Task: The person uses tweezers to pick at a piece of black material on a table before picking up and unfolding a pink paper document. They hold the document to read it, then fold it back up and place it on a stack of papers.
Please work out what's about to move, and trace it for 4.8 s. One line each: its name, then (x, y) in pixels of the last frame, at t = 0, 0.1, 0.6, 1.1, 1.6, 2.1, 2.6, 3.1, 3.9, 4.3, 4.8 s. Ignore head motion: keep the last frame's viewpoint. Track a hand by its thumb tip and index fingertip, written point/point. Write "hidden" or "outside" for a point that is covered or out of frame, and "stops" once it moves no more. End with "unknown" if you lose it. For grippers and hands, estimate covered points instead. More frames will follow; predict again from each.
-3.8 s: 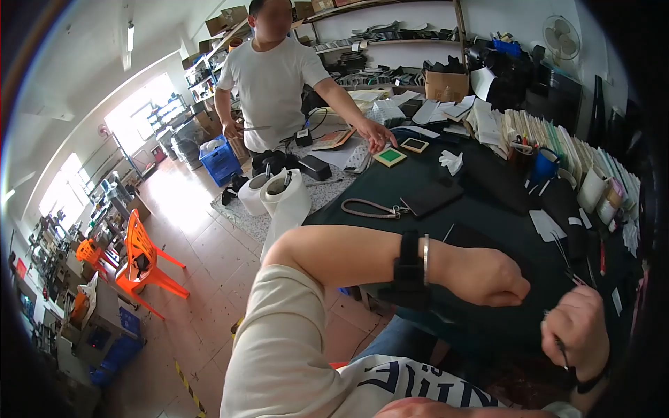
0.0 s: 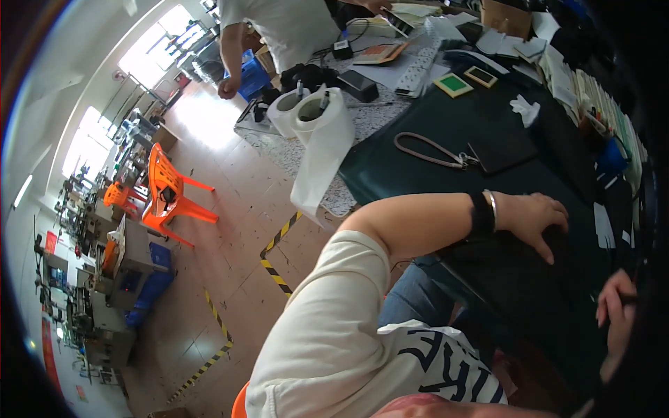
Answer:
metal tweezers: (621, 299) (598, 264) (580, 259) (583, 248) (582, 265) (579, 247) (568, 241) (571, 249) stops
left hand: (545, 261)/(562, 237) (532, 259)/(549, 232) (521, 250)/(543, 227) (517, 245)/(541, 220) (515, 261)/(542, 235) (514, 261)/(541, 241) (518, 251)/(538, 238) (520, 261)/(540, 250) stops
right hand: (610, 296)/(605, 310) (590, 257)/(585, 272) (579, 246)/(569, 258) (573, 238)/(562, 250) (570, 258)/(562, 265) (562, 251)/(561, 243) (552, 251)/(556, 244) (552, 255)/(561, 248) stops

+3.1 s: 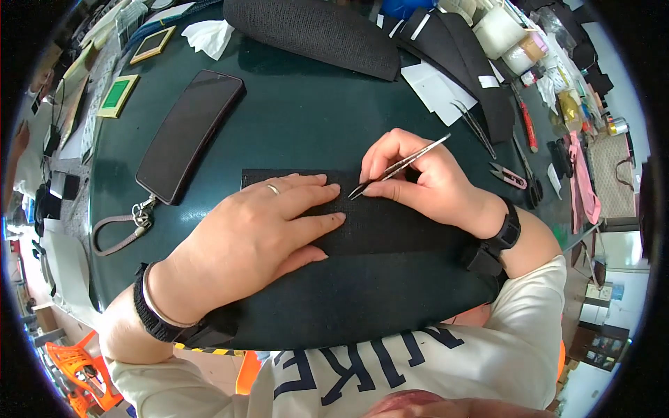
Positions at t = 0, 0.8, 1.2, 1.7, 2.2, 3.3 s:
metal tweezers: (400, 165) (403, 162) (405, 163) (403, 160) (404, 151) (394, 148)
right hand: (372, 194)/(379, 178) (372, 187)/(380, 173) (370, 185)/(381, 174) (370, 184)/(380, 173) (369, 175)/(382, 163) (365, 168)/(375, 156)

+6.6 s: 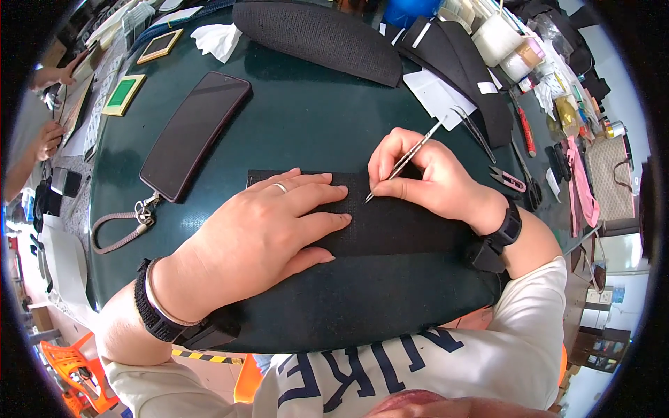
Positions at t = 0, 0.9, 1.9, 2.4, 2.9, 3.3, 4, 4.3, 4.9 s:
metal tweezers: (403, 161) (406, 174) (403, 165) (405, 175) (406, 179) (403, 168) (404, 183) (404, 181) (404, 177)
right hand: (374, 199)/(389, 182) (373, 203)/(386, 191) (375, 209)/(388, 189) (371, 209)/(388, 194) (371, 210)/(386, 196) (375, 212)/(390, 192) (373, 216)/(387, 204) stops

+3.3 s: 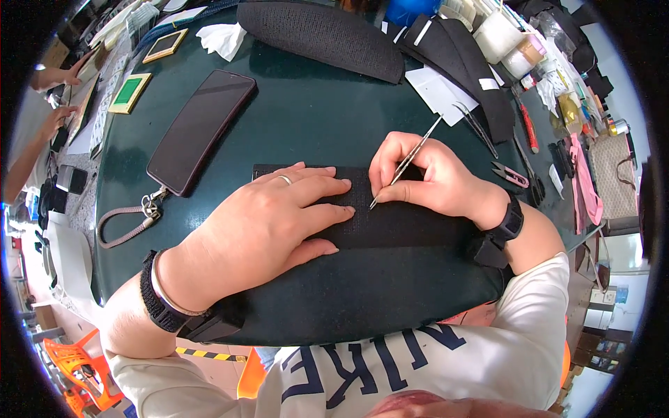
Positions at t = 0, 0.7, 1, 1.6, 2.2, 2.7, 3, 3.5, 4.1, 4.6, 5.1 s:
metal tweezers: (406, 162) (407, 177) (407, 175) (407, 171) (408, 179) (409, 179) (406, 172) (405, 175) (419, 186) (417, 226) (418, 173)
right hand: (378, 206)/(393, 186) (376, 209)/(390, 198) (377, 209)/(389, 195) (377, 210)/(390, 195) (375, 210)/(388, 198) (375, 209)/(389, 197) (377, 211)/(389, 196) (375, 209)/(389, 196) (374, 214)/(385, 200) (371, 222)/(378, 216) (389, 197)/(387, 184)

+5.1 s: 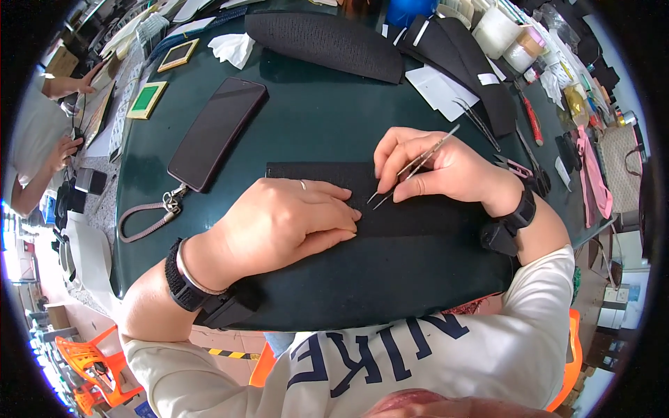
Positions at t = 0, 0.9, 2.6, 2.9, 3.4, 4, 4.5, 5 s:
metal tweezers: (415, 165) (404, 174) (419, 146) (419, 149) (418, 153) (412, 155) (419, 154) (401, 164)
rectangular piece of black material: (371, 201) (371, 201) (371, 201) (371, 201) (367, 201) (371, 208) (369, 210) (357, 203)
right hand: (389, 189)/(387, 177) (384, 205)/(389, 188) (404, 184)/(412, 163) (404, 186)/(412, 165) (401, 190)/(409, 169) (396, 190)/(403, 169) (408, 190)/(411, 171) (379, 194)/(392, 175)

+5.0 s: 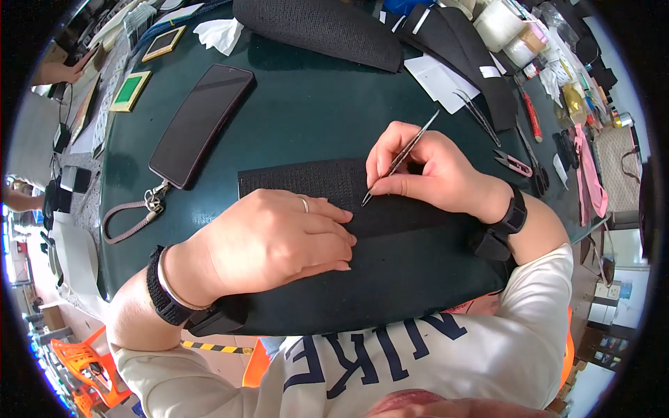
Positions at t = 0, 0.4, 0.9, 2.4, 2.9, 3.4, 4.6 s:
metal tweezers: (400, 158) (399, 171) (401, 156) (399, 153) (396, 157) (397, 151) (401, 136)
right hand: (376, 189)/(390, 169) (375, 201)/(384, 184) (375, 190)/(386, 170) (373, 181)/(385, 164) (371, 186)/(381, 170) (372, 181)/(382, 167) (372, 165)/(383, 152)

